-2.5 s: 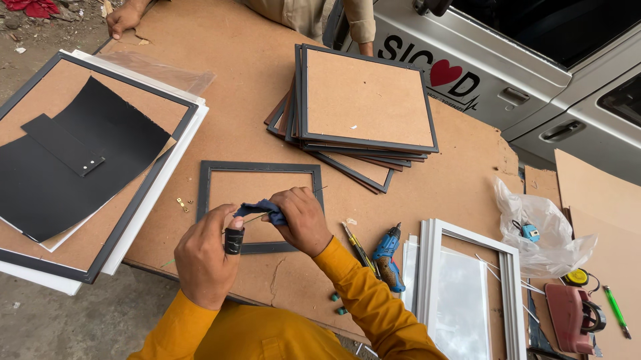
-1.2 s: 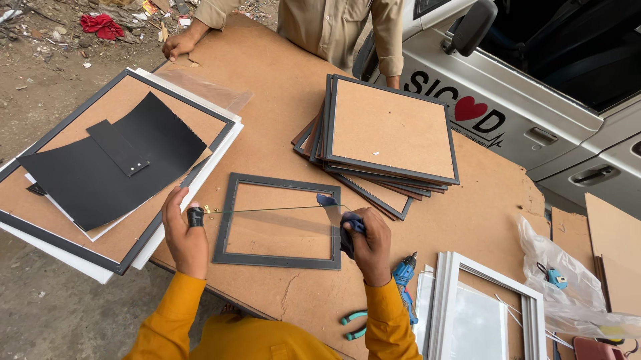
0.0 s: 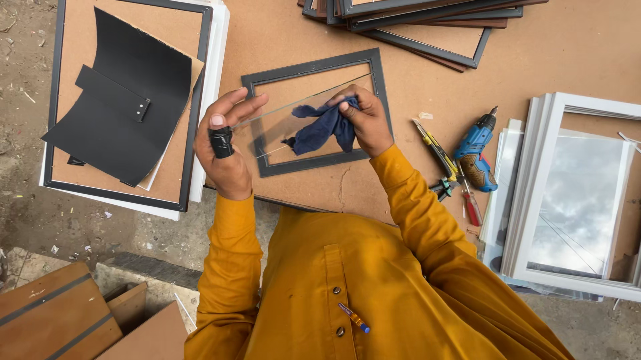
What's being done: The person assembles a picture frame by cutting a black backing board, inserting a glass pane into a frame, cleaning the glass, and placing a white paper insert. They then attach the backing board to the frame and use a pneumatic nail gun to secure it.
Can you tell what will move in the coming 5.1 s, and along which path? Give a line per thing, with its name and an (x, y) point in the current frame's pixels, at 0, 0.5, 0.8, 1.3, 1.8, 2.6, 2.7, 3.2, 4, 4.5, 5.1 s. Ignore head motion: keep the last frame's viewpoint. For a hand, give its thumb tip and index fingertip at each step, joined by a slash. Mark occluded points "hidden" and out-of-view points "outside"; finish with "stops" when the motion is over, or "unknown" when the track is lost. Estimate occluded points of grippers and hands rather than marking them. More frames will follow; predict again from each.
clear glass pane: (303, 122) (322, 133) (318, 137) (286, 135) (292, 142) (302, 132) (318, 126) (339, 108) (334, 114) (327, 116) (327, 115)
blue cloth: (324, 127) (334, 136) (335, 137) (312, 107) (318, 85) (374, 153) (375, 154) (371, 139) (361, 140) (369, 154) (370, 149)
left hand: (216, 112)/(237, 86) (318, 116)/(318, 102) (287, 123)/(299, 108) (224, 155)/(236, 108) (215, 160)/(223, 117) (175, 121)/(213, 86) (190, 108)/(226, 83) (265, 136)/(256, 131) (275, 142)/(256, 130) stops
right hand: (337, 106)/(333, 105) (330, 136)/(326, 126) (339, 126)/(343, 120) (304, 142)/(306, 99) (299, 107)/(297, 72) (377, 126)/(373, 126) (387, 126)/(386, 128) (395, 115)/(391, 115) (386, 116)/(390, 114) (381, 129)/(399, 116) (381, 120)/(378, 94)

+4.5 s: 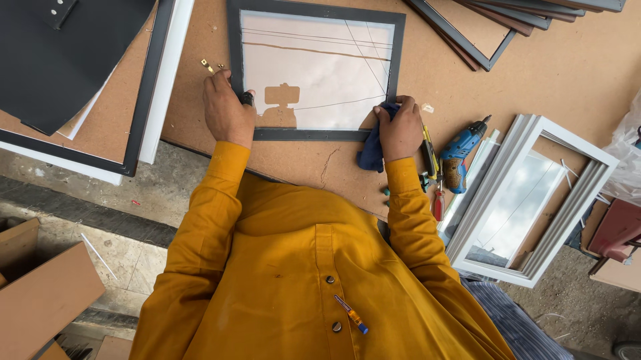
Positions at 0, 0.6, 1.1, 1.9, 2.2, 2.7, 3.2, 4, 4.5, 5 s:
clear glass pane: (316, 72) (315, 71) (314, 70) (337, 103) (324, 101) stops
blue cloth: (375, 145) (378, 140) (400, 125) (404, 164) (402, 144) stops
dark gray picture frame: (316, 71) (314, 70) (313, 71) (335, 103) (325, 102) stops
black backing board with stand: (60, 50) (60, 50) (60, 50) (60, 50) (60, 50) outside (14, 4) outside outside (2, 8)
white paper certificate: (78, 125) (78, 125) (78, 125) (78, 125) (78, 125) (78, 125) (78, 125) outside outside outside
left hand: (253, 95)/(228, 74) (251, 95)/(227, 71) (247, 94)/(227, 74) (269, 117)/(241, 88) (102, 91)/(60, 75) (43, 73)/outside outside outside outside outside
right hand: (377, 109)/(400, 101) (379, 99)/(385, 69) (417, 97)/(413, 72) (429, 148)/(445, 126) (403, 96)/(413, 79) outside outside outside outside outside

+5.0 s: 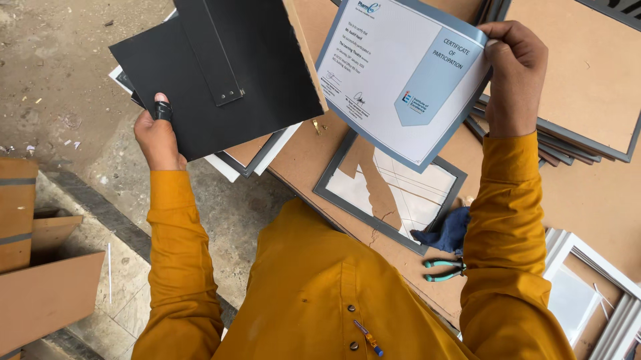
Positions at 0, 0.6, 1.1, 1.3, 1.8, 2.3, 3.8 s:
black backing board with stand: (220, 72) (276, 113) stops
white paper certificate: (401, 75) (344, 185) (295, 308) (302, 290) (335, 311) (294, 311) (398, 204)
left hand: (158, 99)/(168, 101) (318, 252)/(337, 212) (287, 328)/(302, 282) (307, 286)/(312, 267) (249, 267)/(270, 279) (229, 301)/(231, 295) (374, 186)/(385, 159)
right hand: (493, 42)/(476, 33) (363, 263)/(349, 244) (332, 313)/(316, 317) (341, 311)/(326, 315) (417, 307)/(396, 299) (369, 292)/(361, 292) (424, 246)/(430, 240)

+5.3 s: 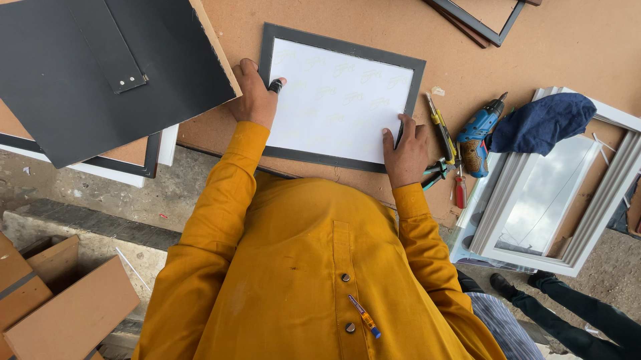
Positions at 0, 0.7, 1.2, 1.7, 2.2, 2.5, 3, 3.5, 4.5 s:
dark gray picture frame: (339, 98) (337, 97) (337, 97) (338, 100) (288, 116) stops
black backing board with stand: (110, 68) (110, 68) (110, 68) (110, 68) (110, 68) (111, 63) (302, 89) (350, 105) (337, 97)
left hand: (281, 79)/(255, 70) (327, 98)/(279, 47) (325, 101)/(288, 60) (266, 121)/(246, 102) (141, 124)/(131, 126) (58, 91)/(24, 95) (218, 126)/(201, 114) (288, 120)/(274, 105) (307, 113)/(301, 94)
right hand: (385, 132)/(403, 116) (386, 131)/(402, 117) (386, 133)/(401, 118) (383, 137)/(401, 116) (335, 113)/(351, 78) (209, 48)/(235, 5) (389, 106)/(390, 97) (412, 130)/(414, 128) (340, 121)/(352, 102)

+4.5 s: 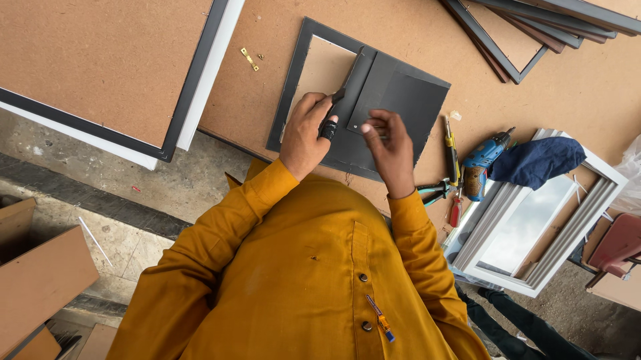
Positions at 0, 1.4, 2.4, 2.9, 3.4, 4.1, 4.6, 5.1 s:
dark gray picture frame: (356, 100) (356, 100) (359, 104) (360, 111) (357, 111) (356, 110) (344, 108) (347, 107)
black backing board with stand: (373, 108) (363, 106) (361, 107) (361, 108) (362, 109) (361, 112) (353, 112) (348, 109)
right hand: (365, 129)/(379, 113) (343, 119)/(349, 132) (407, 145)/(415, 134) (397, 151)/(422, 131) (387, 180)/(416, 154) (391, 166)/(409, 160) (404, 156)/(424, 142) (368, 143)/(404, 118)

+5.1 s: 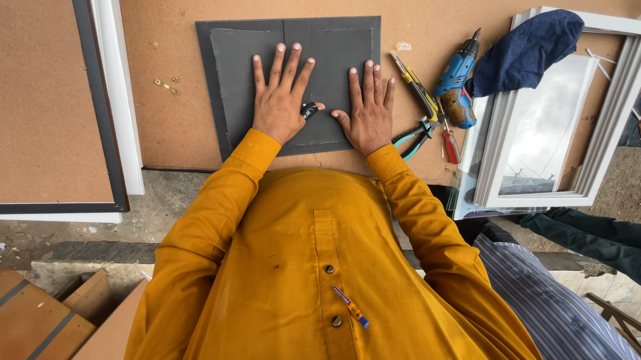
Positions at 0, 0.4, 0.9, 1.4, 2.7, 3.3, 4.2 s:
left hand: (324, 107)/(308, 61) (310, 91)/(278, 49) (295, 82)/(253, 42) (330, 115)/(315, 66) (300, 278)/(315, 270) outside outside
right hand: (329, 112)/(355, 69) (332, 101)/(358, 62) (354, 79)/(386, 47) (345, 120)/(365, 89) outside outside outside

